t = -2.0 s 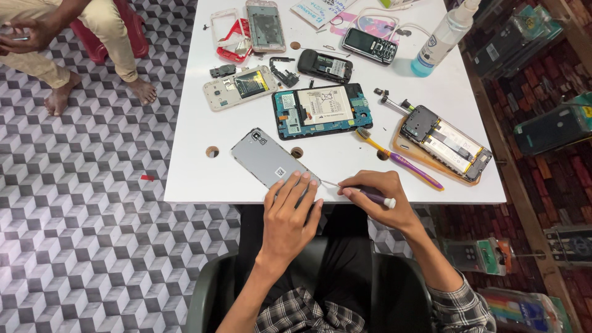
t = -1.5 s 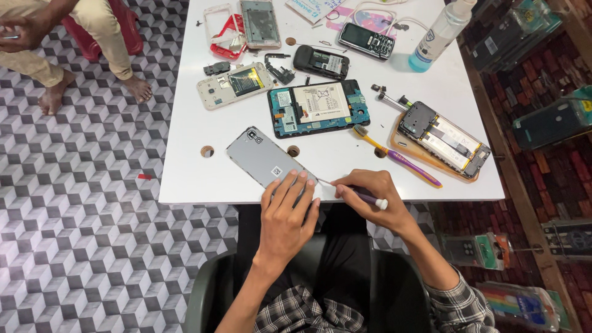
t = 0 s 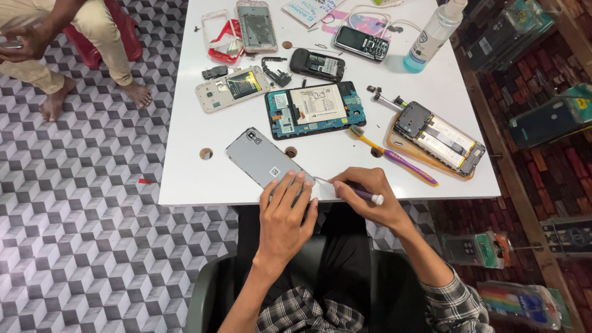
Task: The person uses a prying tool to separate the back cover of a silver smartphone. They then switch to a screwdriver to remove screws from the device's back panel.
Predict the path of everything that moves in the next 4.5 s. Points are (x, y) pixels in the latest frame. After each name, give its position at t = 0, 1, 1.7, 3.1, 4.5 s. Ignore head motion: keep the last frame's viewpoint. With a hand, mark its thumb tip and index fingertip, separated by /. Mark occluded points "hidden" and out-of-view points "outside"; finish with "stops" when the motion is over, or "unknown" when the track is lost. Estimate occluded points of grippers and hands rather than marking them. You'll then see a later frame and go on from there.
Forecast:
purple screwdriver with white cap: (353, 191) (357, 191) (358, 190) (326, 180) (357, 188)
right hand: (339, 185)/(336, 185) (340, 185)/(338, 187) (339, 183)/(336, 185) (326, 180)/(313, 172) (338, 183)/(340, 185)

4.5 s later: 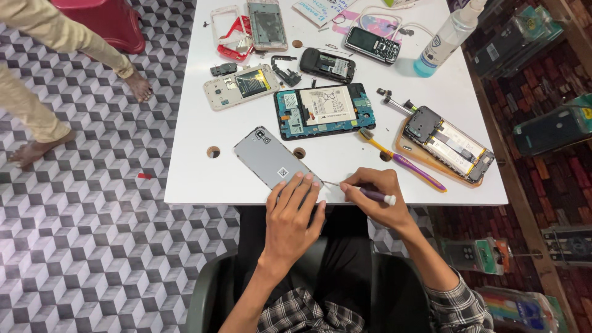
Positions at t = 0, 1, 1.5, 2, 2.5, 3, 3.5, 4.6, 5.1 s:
right hand: (346, 187)/(347, 188) (344, 185)/(344, 189) (343, 184)/(345, 188) (342, 183)/(345, 188) (344, 184)/(346, 188) (342, 183)/(344, 187) (342, 182)/(344, 188) (340, 182)/(338, 185) (339, 182)/(335, 184)

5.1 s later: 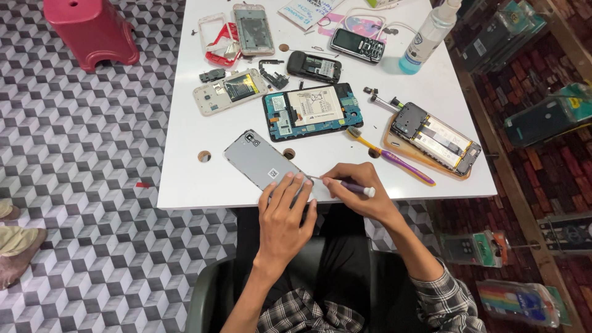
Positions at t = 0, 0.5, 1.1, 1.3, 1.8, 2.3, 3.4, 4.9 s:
purple screwdriver with white cap: (345, 185) (350, 185) (352, 185) (354, 184) (354, 185) (352, 185) (397, 155) (389, 94)
right hand: (329, 182)/(326, 184) (334, 182)/(334, 188) (334, 182)/(336, 188) (335, 182)/(336, 189) (335, 182)/(337, 187) (335, 181)/(336, 186) (368, 158)/(367, 153) (408, 42)/(408, 47)

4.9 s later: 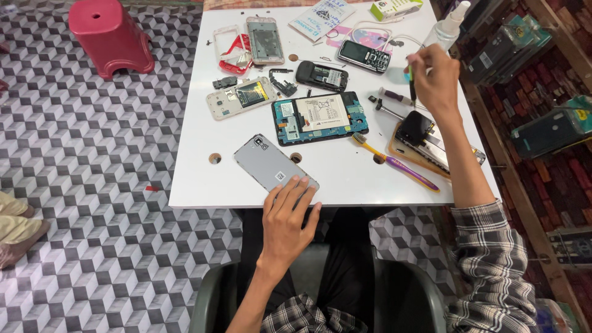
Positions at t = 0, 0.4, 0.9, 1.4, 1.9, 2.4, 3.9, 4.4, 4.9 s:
silver phone back cover: (276, 169) (275, 169) (276, 169) (278, 169) (268, 171) (267, 175) (259, 180) stops
black and green screwdriver: (412, 83) (432, 90) (360, 173) (348, 193) (348, 193) (362, 187) (343, 179) stops
left hand: (316, 204)/(313, 188) (316, 204)/(313, 189) (316, 203)/(312, 191) (318, 206)/(310, 195) (312, 203)/(306, 187) (295, 203)/(296, 187) (300, 194)/(297, 175) stops
right hand: (412, 53)/(413, 59) (475, 75)/(457, 80) (353, 179)/(362, 165) (339, 197)/(337, 191) (345, 199)/(338, 192) (343, 190)/(337, 182) (323, 178)/(323, 181) stops

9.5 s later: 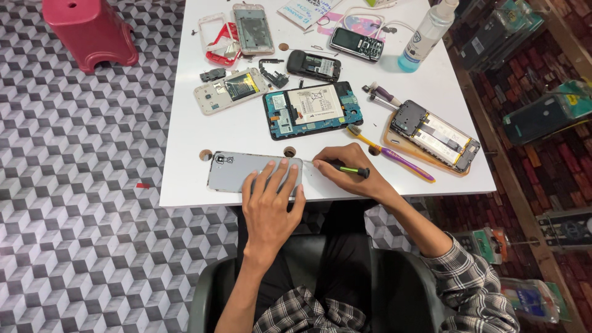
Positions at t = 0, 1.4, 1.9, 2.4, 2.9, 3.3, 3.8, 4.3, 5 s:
silver phone back cover: (254, 175) (261, 166) (261, 165) (261, 166) stops
black and green screwdriver: (337, 166) (336, 178) (333, 181) (330, 187) (328, 186) (330, 187) (333, 181) (337, 185) (350, 188)
left hand: (299, 187)/(294, 168) (290, 200)/(288, 192) (291, 198)/(293, 186) (292, 200)/(293, 185) (292, 200)/(293, 186) (292, 200)/(293, 186) (293, 199)/(280, 176) (292, 194)/(286, 178) (154, 203)/(152, 200)
right hand: (318, 165)/(317, 163) (317, 181)/(317, 183) (313, 182)/(311, 182) (308, 183)/(305, 181) (306, 183)/(303, 179) (311, 185)/(308, 181) (314, 179)/(305, 173) (317, 192)/(310, 183) (330, 191)/(321, 184)

